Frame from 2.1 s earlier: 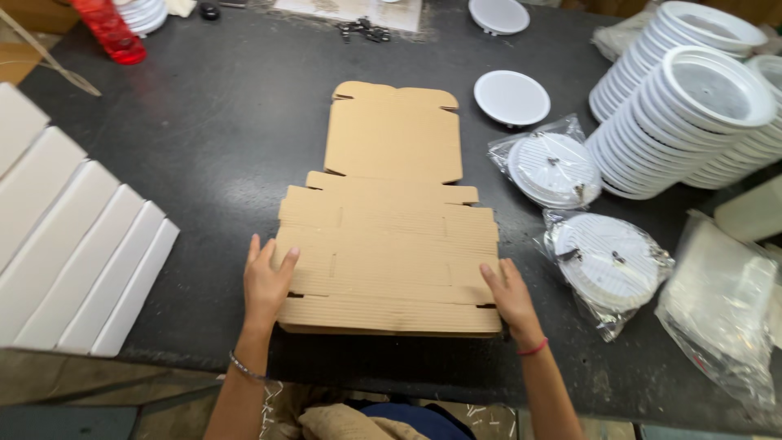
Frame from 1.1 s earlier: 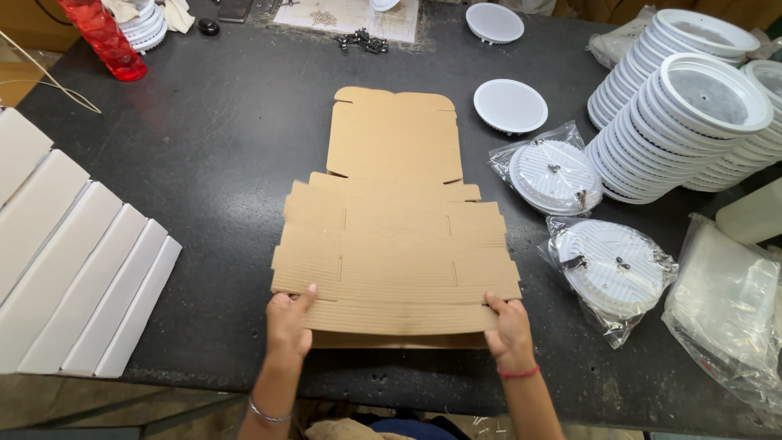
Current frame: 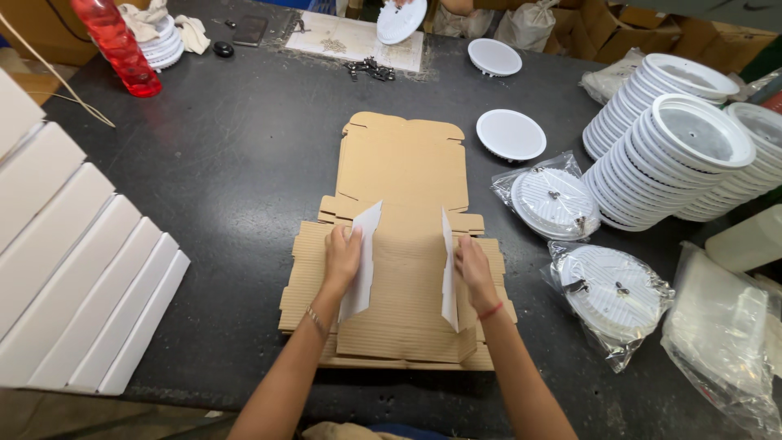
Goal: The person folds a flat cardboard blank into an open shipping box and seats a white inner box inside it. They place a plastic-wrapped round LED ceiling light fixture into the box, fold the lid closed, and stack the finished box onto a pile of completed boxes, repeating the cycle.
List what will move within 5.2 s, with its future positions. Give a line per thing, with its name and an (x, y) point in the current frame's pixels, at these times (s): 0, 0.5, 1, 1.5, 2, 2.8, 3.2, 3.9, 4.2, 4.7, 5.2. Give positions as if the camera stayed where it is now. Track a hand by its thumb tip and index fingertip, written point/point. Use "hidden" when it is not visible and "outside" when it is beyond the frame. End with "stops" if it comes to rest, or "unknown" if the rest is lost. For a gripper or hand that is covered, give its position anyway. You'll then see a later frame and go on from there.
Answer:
cardboard box blank, brown inside and white outside: (406, 247) (409, 243) (402, 254) (404, 258) (404, 254) (405, 251) (407, 242) (410, 232) (415, 230) stops
left hand: (360, 223)/(343, 221) (372, 237)/(352, 216) (388, 244)/(383, 234) (341, 197)/(348, 226) (266, 266)/(286, 273) (370, 335)/(367, 315) (345, 282)/(345, 265) (341, 190)/(366, 205) (349, 205)/(351, 208) (373, 236)/(363, 226) (375, 235)/(360, 229)
right hand: (467, 235)/(455, 239) (448, 245)/(466, 232) (439, 257)/(443, 240) (466, 220)/(456, 241) (536, 282)/(505, 284) (420, 388)/(423, 364) (437, 339)/(424, 330) (430, 334)/(425, 332) (433, 333)/(425, 329) (409, 345)/(379, 326) (403, 341)/(378, 318)

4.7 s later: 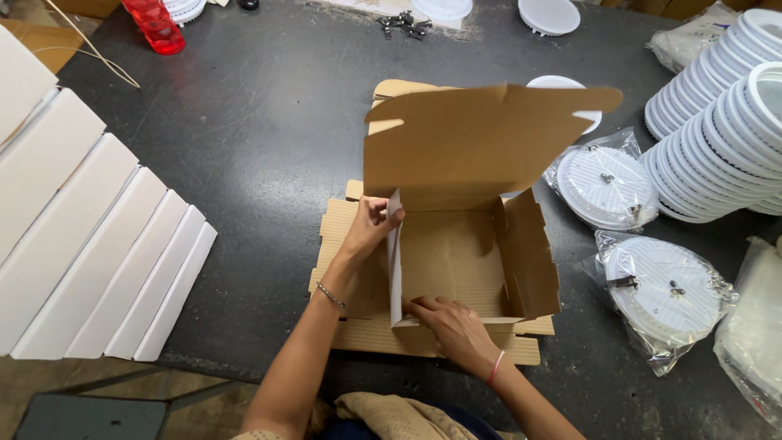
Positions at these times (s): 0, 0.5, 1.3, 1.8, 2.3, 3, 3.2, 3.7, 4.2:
left hand: (403, 211)/(391, 199) (406, 210)/(388, 202) (417, 220)/(387, 194) (391, 229)/(368, 195) (391, 279)/(374, 269) (445, 291)/(431, 280) (445, 290)/(432, 278) (430, 276)/(421, 268) (422, 311)/(421, 267)
right hand: (437, 326)/(407, 304) (430, 321)/(406, 296) (404, 330)/(411, 303) (427, 339)/(435, 317) (455, 305)/(449, 286) (453, 295)/(466, 295) (456, 293)/(467, 294) (445, 292)/(460, 290) (520, 262)/(497, 243)

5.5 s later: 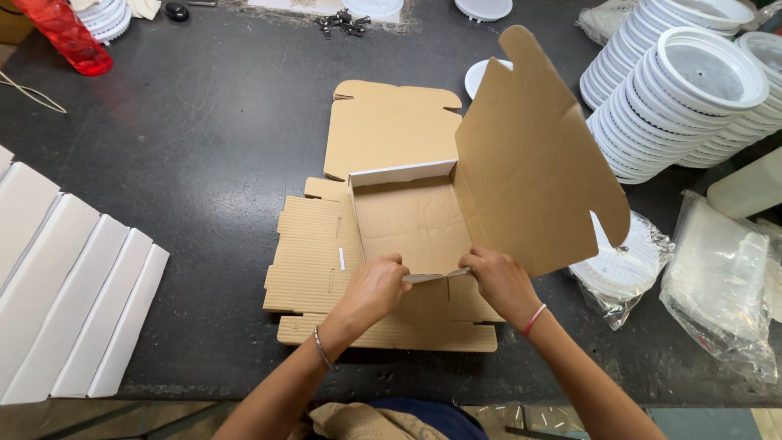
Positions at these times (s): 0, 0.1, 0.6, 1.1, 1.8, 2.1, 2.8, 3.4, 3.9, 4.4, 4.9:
cardboard box blank, brown inside and white outside: (458, 202) (458, 201) (454, 203) (452, 201) (449, 198) (395, 185) (395, 196) (397, 197) (396, 187) stops
plastic-wrapped round white LED light: (629, 254) (629, 254) (629, 254) (629, 254) (629, 254) (629, 254) (594, 252) (575, 251) (427, 230) (392, 236) (395, 243)
left hand: (408, 285)/(400, 284) (406, 282)/(407, 275) (401, 272)/(401, 255) (405, 269)/(413, 257) (424, 268)/(403, 270) (442, 303)/(419, 260) (409, 299)/(423, 293) (418, 304)/(423, 298) (344, 252)/(347, 240) (309, 229)/(298, 211) (331, 121)/(318, 99)
right hand: (472, 269)/(465, 269) (471, 270)/(463, 266) (467, 261)/(450, 248) (462, 261)/(444, 243) (427, 273)/(443, 261) (481, 239)/(502, 212) (557, 264)/(564, 233) (547, 271)/(554, 242) (451, 249)/(454, 225) (404, 297)/(396, 281) (473, 140)/(495, 120)

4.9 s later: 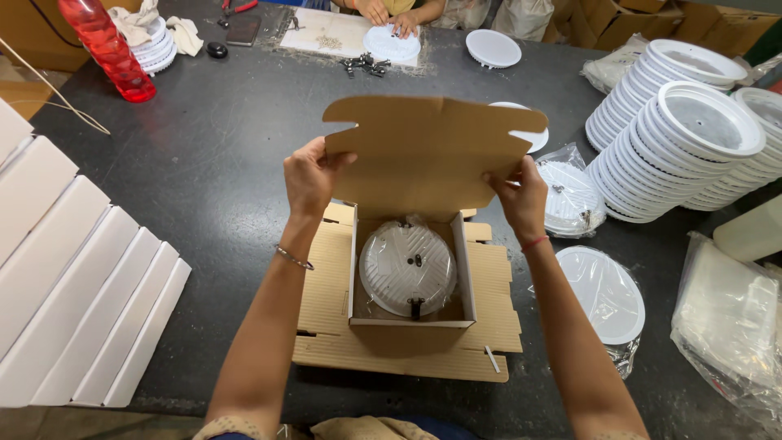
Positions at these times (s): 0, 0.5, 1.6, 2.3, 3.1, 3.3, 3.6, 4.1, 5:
cardboard box blank, brown inside and white outside: (413, 214) (416, 243) (423, 235) (418, 174) (419, 175) (418, 177) (419, 177) (420, 176) (415, 183)
left hand: (354, 151)/(344, 131) (357, 220)/(359, 182) (362, 250)/(334, 197) (358, 118)/(358, 118) (363, 109)/(357, 114) (361, 111)/(356, 118) (360, 119)/(356, 122) (359, 127)/(356, 127) (352, 181)/(357, 141)
right hand: (486, 174)/(507, 157) (498, 229)/(489, 203) (497, 249)/(502, 213) (506, 136)/(503, 131) (498, 136)/(498, 126) (495, 138)/(495, 123) (497, 138)/(495, 125) (498, 146)/(498, 134) (467, 200)/(485, 188)

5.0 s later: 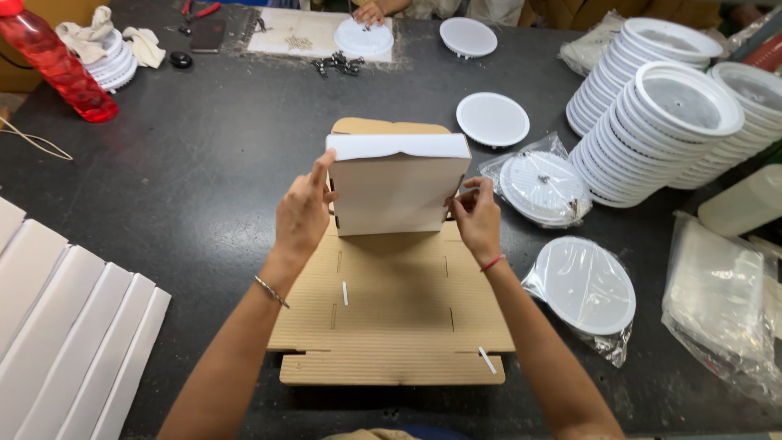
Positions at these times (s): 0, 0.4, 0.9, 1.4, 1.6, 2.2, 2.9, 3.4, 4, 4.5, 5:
cardboard box blank, brown inside and white outside: (396, 186) (396, 186) (400, 184) (405, 185) (410, 196) (409, 194) (406, 210) (411, 290) outside outside outside
left hand: (330, 189)/(331, 149) (329, 220)/(331, 154) (352, 232)/(332, 158) (361, 197)/(335, 155) (362, 221)/(352, 174) (366, 216)/(346, 173) (367, 238)/(357, 193) (325, 339)/(348, 332) outside outside outside
right hand: (451, 198)/(468, 184) (450, 197)/(458, 193) (448, 196)/(459, 191) (455, 204)/(464, 199) (464, 207)/(467, 208) (333, 295)/(337, 273) (489, 377)/(510, 392) (497, 282)/(458, 280) outside (293, 296)/(278, 313) (472, 289)/(463, 286)

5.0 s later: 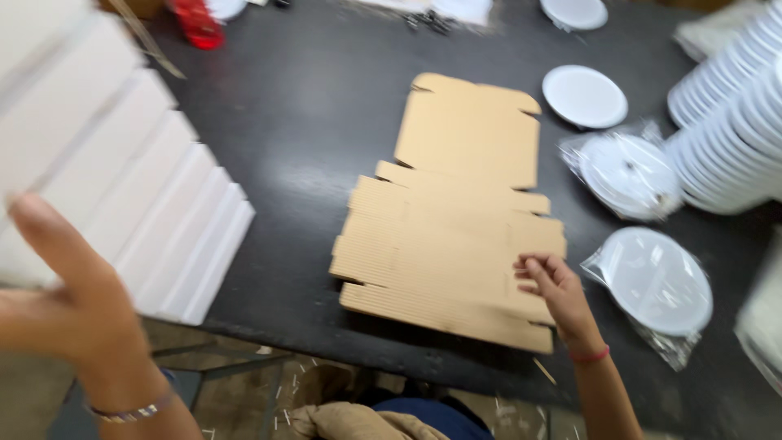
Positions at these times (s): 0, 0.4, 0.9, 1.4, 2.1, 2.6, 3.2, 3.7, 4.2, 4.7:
left hand: (80, 207)/(21, 187) (338, 261)/(325, 246) (338, 255)/(326, 243) (367, 264)/(371, 252) (454, 302)/(438, 261) (426, 176)/(411, 173) (443, 203)/(442, 189) (415, 164)/(423, 190) (320, 224)/(335, 232) (420, 326)/(423, 291)
right hand: (530, 263)/(520, 258) (547, 323)/(566, 311) (555, 316)/(570, 306) (551, 300)/(543, 291) (455, 283)/(473, 261) (519, 202)/(514, 203) (484, 218)/(495, 207) (543, 186)/(522, 217) (631, 306)/(581, 298) (494, 344)/(499, 328)

